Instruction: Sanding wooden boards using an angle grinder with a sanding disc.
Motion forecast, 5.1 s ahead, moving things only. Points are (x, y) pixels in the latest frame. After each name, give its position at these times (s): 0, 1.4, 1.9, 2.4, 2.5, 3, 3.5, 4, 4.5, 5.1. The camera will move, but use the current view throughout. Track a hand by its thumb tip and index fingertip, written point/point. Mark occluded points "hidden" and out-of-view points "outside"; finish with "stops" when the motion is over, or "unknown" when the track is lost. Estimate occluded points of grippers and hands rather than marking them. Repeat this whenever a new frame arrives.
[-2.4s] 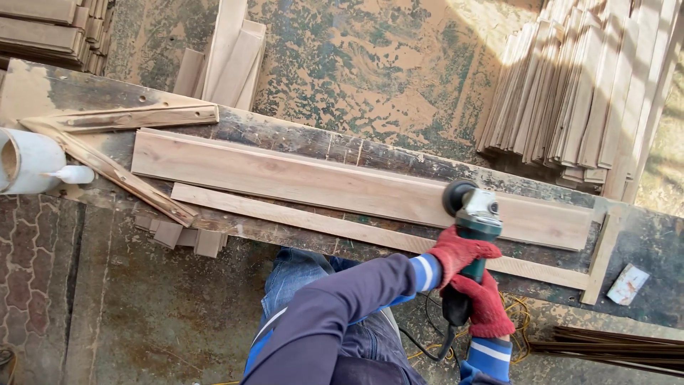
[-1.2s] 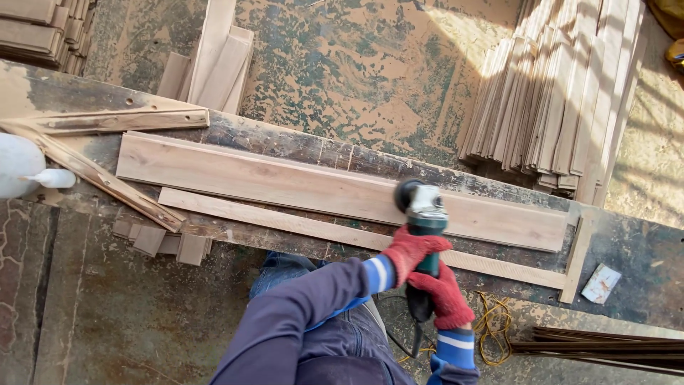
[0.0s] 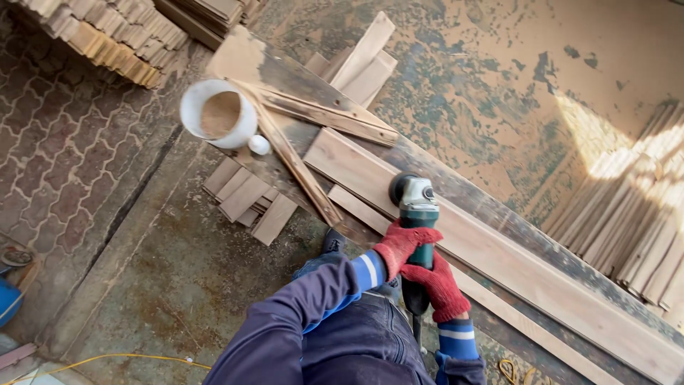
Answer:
teal angle grinder with sanding disc: (418, 227) (631, 381) (546, 320) (463, 277) (481, 289) outside (570, 348) (570, 332) (433, 231) (488, 270)
left hand: (434, 236)/(428, 227) outside (573, 342)/(556, 324) (482, 284)/(464, 275) (499, 298)/(479, 286) outside (604, 376)/(585, 355) (605, 358)/(584, 334) (452, 235)/(432, 227) (500, 277)/(486, 262)
right hand: (407, 271)/(411, 256) outside (527, 365)/(525, 344) (466, 335)/(466, 305) (485, 348)/(486, 319) outside outside/(543, 370) (541, 370)/(537, 354) (432, 288)/(436, 268) (470, 319)/(475, 302)

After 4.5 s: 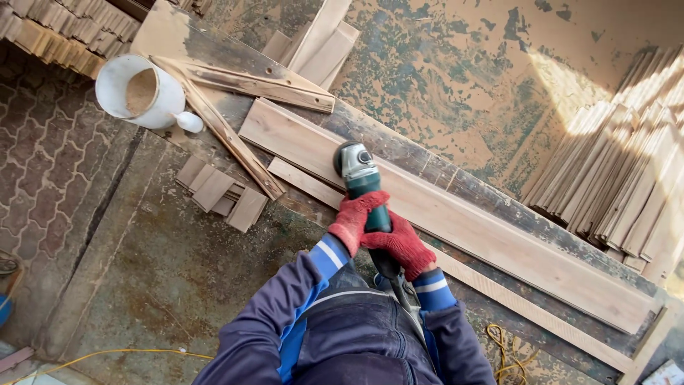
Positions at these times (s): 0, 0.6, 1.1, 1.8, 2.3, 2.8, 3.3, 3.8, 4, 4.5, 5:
teal angle grinder with sanding disc: (367, 192) (425, 228) (326, 178) (504, 273) (407, 214) (280, 163) (427, 252) (404, 239) (375, 225) (494, 287) (478, 265)
left hand: (389, 196)/(374, 192) (440, 234)/(430, 222) (350, 180)/(338, 179) (522, 292)/(513, 278) (420, 224)/(417, 214) (303, 165)/(300, 168) (445, 269)/(437, 252) (418, 255)/(416, 241) (392, 239)/(388, 230) (516, 306)/(507, 288) (491, 277)/(477, 264)
right hand: (356, 246)/(366, 227) (400, 275)/(410, 259) (315, 227)/(328, 208) (481, 311)/(478, 299) (393, 257)/(397, 247) (260, 207)/(278, 187) (394, 291)/(409, 278) (384, 286)/(391, 269) (363, 276)/(372, 253) (461, 322)/(465, 307) (458, 314)/(467, 294)

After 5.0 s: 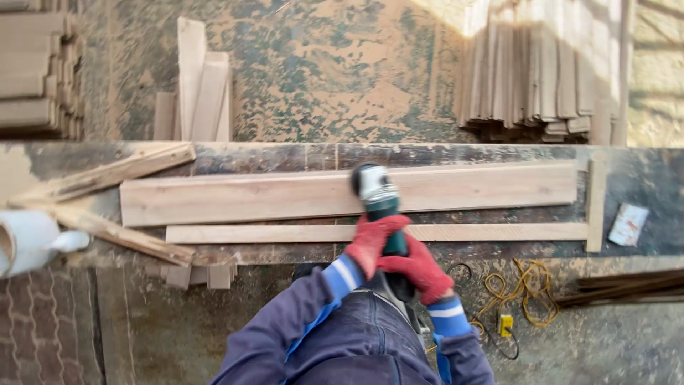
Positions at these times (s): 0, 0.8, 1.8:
teal angle grinder with sanding disc: (384, 214) (540, 228) (505, 220)
left hand: (403, 218)/(392, 210) (568, 235)/(542, 218) (533, 233)/(501, 218)
right hand: (376, 271)/(383, 246) (521, 274)/(525, 257) (512, 274)/(508, 249)

